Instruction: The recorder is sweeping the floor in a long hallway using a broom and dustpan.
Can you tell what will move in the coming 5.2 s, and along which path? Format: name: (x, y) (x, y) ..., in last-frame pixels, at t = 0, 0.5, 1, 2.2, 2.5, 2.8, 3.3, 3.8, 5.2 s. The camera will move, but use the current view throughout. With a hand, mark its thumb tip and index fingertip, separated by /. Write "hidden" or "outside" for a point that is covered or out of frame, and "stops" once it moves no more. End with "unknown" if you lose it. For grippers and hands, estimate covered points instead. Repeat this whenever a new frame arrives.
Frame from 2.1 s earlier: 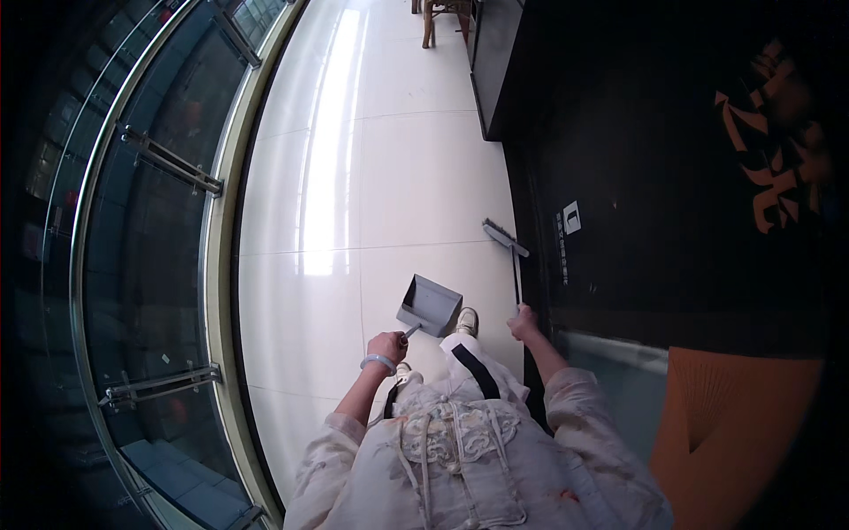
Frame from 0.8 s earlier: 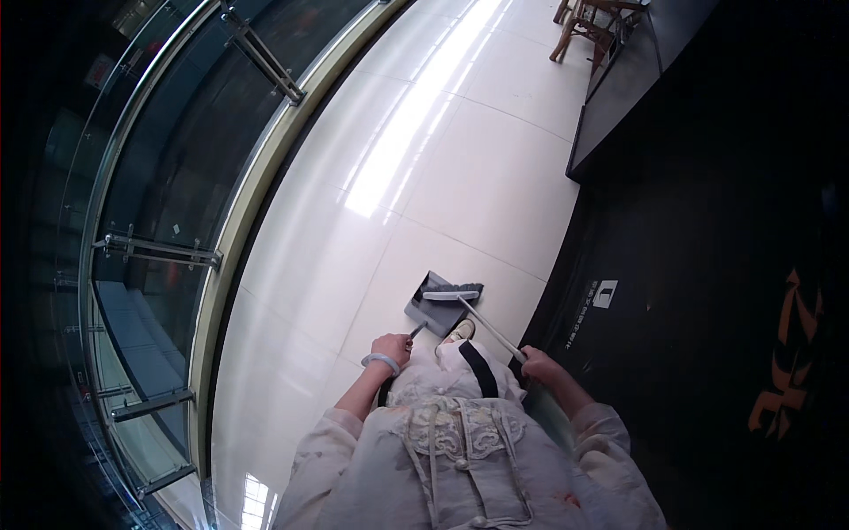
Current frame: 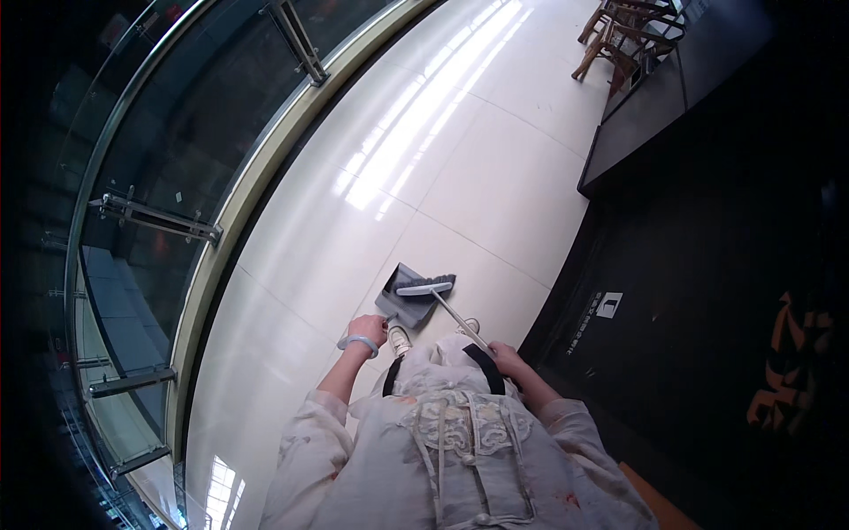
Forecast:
gray long-handled broom: (432, 290) (460, 258) (426, 275) (526, 238) (559, 219) (581, 221) (554, 191) (502, 144) (609, 122)
gray long-handled dustpan: (405, 301) (385, 300) (381, 297) (512, 239) (518, 228) (516, 202) (503, 159) (492, 134) (575, 112)
left hand: (382, 330)/(383, 329) (374, 333)/(375, 331) (375, 327)/(376, 325) (487, 254)/(484, 253) (491, 231)/(485, 233) (489, 198)/(485, 198) (484, 167)/(481, 169) (480, 142)/(476, 145) (552, 118)/(549, 118)
right hand: (490, 359)/(491, 347) (470, 338)/(474, 329) (473, 367)/(479, 354) (533, 325)/(538, 315) (556, 310)/(563, 299) (545, 277)/(552, 274) (543, 267)/(550, 263) (517, 209)/(522, 209) (595, 155)/(598, 154)

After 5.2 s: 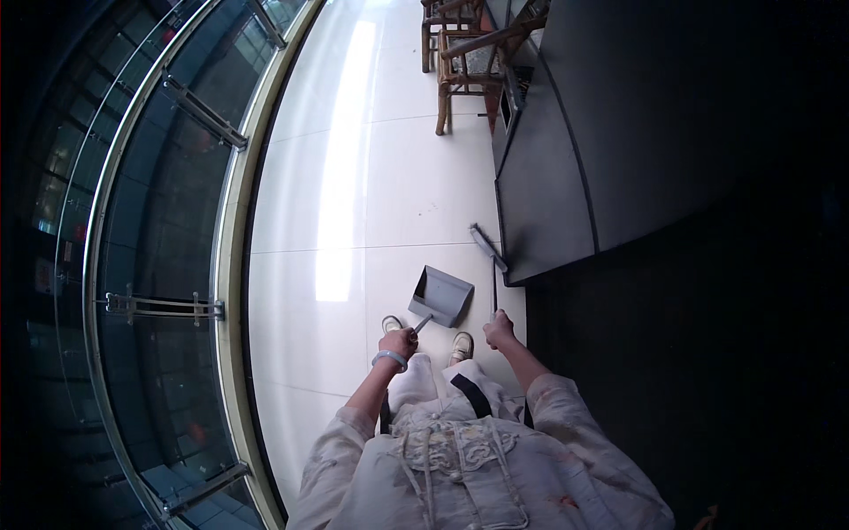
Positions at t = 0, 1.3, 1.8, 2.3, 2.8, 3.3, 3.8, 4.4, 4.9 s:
gray long-handled broom: (492, 256) (423, 164) (411, 163) (411, 175) (405, 209) (442, 186) (395, 207) (367, 215) (373, 213)
gray long-handled dustpan: (439, 298) (376, 219) (386, 204) (385, 211) (381, 224) (379, 230) (375, 235) (365, 239) (341, 235)
left hand: (414, 342)/(412, 338) (381, 250)/(381, 250) (389, 238)/(386, 242) (386, 241)/(385, 242) (379, 257)/(378, 259) (367, 262)/(366, 263) (359, 269)/(358, 270) (348, 267)/(350, 265) (329, 265)/(331, 265)
right hand: (488, 330)/(493, 321) (463, 226)/(467, 216) (464, 219)/(462, 212) (489, 222)/(487, 214) (458, 254)/(460, 246) (464, 247)/(468, 240) (448, 258)/(451, 252) (431, 264)/(433, 259) (400, 265)/(404, 258)

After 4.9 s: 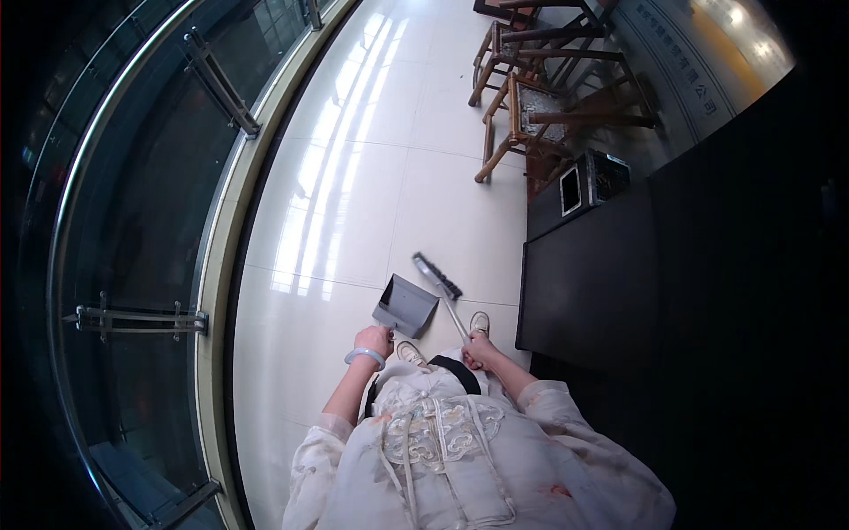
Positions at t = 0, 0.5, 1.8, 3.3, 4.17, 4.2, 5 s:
gray long-handled broom: (439, 284) (478, 249) (538, 199) (440, 119) (475, 82) (474, 81) (434, 55)
gray long-handled dustpan: (405, 307) (407, 297) (476, 224) (401, 128) (436, 64) (435, 62) (405, 40)
left hand: (389, 341)/(389, 338) (396, 324)/(390, 324) (458, 253)/(453, 251) (384, 147)/(380, 150) (412, 74)/(408, 76) (412, 72)/(408, 74) (399, 45)/(398, 48)
right hand: (465, 349)/(466, 338) (505, 336)/(509, 324) (547, 260)/(547, 254) (461, 165)/(467, 164) (480, 113)/(482, 115) (479, 111)/(481, 114) (440, 76)/(442, 78)

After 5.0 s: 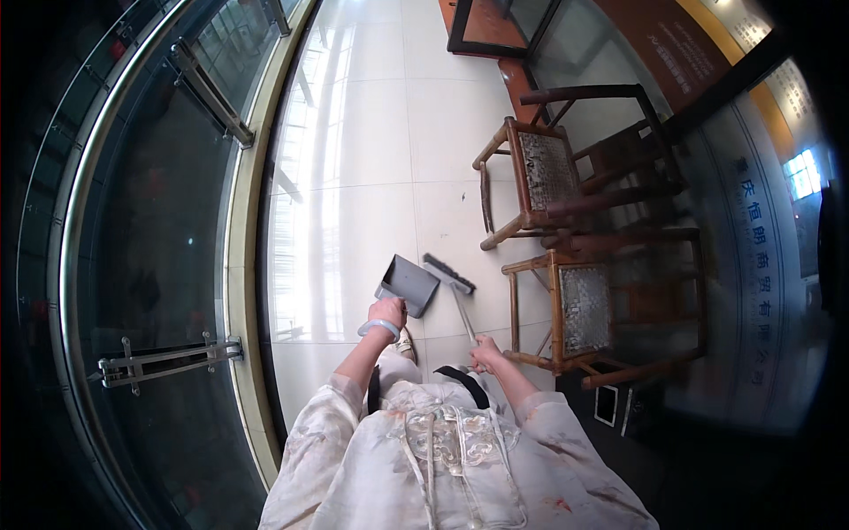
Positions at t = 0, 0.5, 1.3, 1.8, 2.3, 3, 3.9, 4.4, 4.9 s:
gray long-handled broom: (452, 282) (467, 246) (458, 184) (464, 131) (453, 190) (438, 194) (437, 172) (427, 198) (444, 177)
gray long-handled dustpan: (407, 286) (397, 277) (417, 243) (451, 195) (453, 195) (441, 201) (432, 202) (422, 207) (393, 194)
left hand: (403, 310)/(401, 310) (401, 302)/(401, 303) (412, 266)/(407, 267) (444, 238)/(440, 239) (448, 223)/(444, 224) (444, 232)/(441, 232) (428, 232)/(425, 234) (419, 230)/(417, 231) (386, 214)/(384, 217)
right hand: (475, 353)/(474, 339) (471, 316)/(474, 303) (511, 266)/(510, 252) (504, 188)/(500, 182) (517, 259)/(511, 249) (493, 258)/(490, 247) (509, 246)/(506, 238) (497, 256)/(495, 253) (451, 234)/(452, 231)

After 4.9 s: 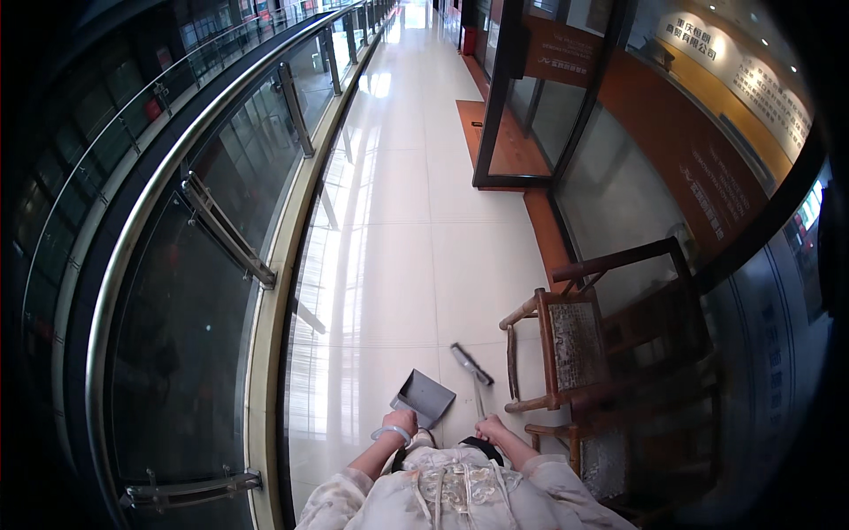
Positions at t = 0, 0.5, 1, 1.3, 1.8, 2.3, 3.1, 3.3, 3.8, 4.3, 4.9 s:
gray long-handled broom: (474, 371) (460, 339) (465, 346) (473, 297) (495, 308) (481, 256) (431, 237) (438, 226) (399, 246) (413, 223) (473, 173)
gray long-handled dustpan: (422, 399) (432, 386) (454, 364) (477, 344) (481, 332) (459, 307) (393, 286) (389, 283) (381, 272) (402, 241) (436, 201)
left hand: (415, 421)/(412, 420) (412, 404)/(410, 402) (433, 381)/(429, 380) (445, 364)/(441, 365) (451, 348)/(446, 346) (417, 319)/(412, 319) (367, 303)/(366, 303) (370, 305)/(370, 306) (368, 295)/(367, 296) (391, 261)/(388, 265) (422, 223)/(420, 225)
right hand: (478, 429)/(479, 426) (489, 397)/(490, 393) (506, 383)/(506, 379) (511, 351)/(506, 347) (506, 346)/(503, 343) (485, 312)/(482, 308) (449, 287)/(450, 281) (438, 292)/(440, 286) (465, 277)/(463, 274) (452, 255)/(450, 251) (495, 210)/(495, 208)

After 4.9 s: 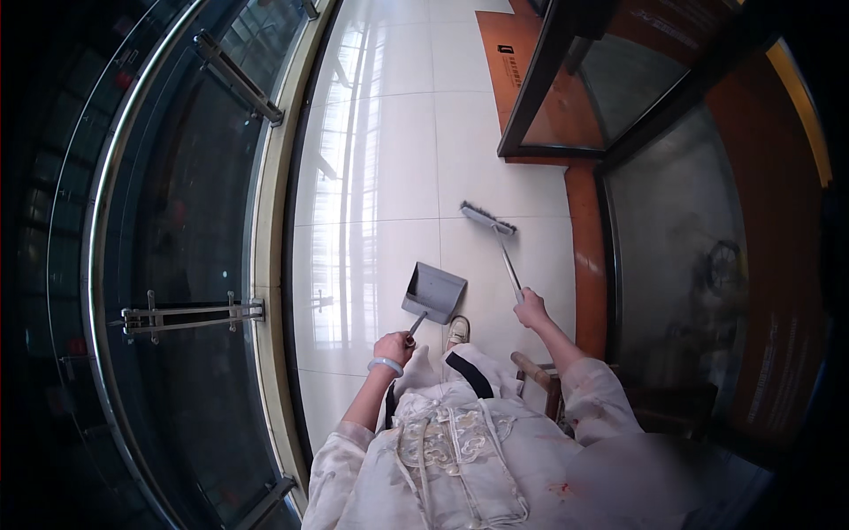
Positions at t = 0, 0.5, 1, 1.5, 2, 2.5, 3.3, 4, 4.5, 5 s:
gray long-handled broom: (495, 227) (442, 266) (435, 195) (367, 189) (378, 174) (326, 144) (252, 206) (283, 104) (287, 75) (281, 90)
gray long-handled dustpan: (432, 294) (423, 274) (378, 234) (338, 215) (309, 203) (255, 210) (232, 214) (245, 169) (270, 125) (266, 115)
left hand: (410, 344)/(408, 343) (414, 302)/(414, 300) (378, 263)/(379, 262) (337, 247)/(339, 246) (296, 242)/(296, 241) (247, 245)/(248, 243) (225, 232)/(227, 232) (231, 197)/(233, 199) (241, 157)/(240, 158) (247, 139)/(248, 141)
right hand: (518, 309)/(520, 299) (527, 329)/(525, 314) (461, 267)/(465, 253) (442, 249)/(445, 241) (433, 190)/(435, 184) (378, 161)/(381, 155) (302, 186)/(304, 185) (316, 125)/(320, 119) (298, 98)/(302, 95) (307, 108)/(310, 107)

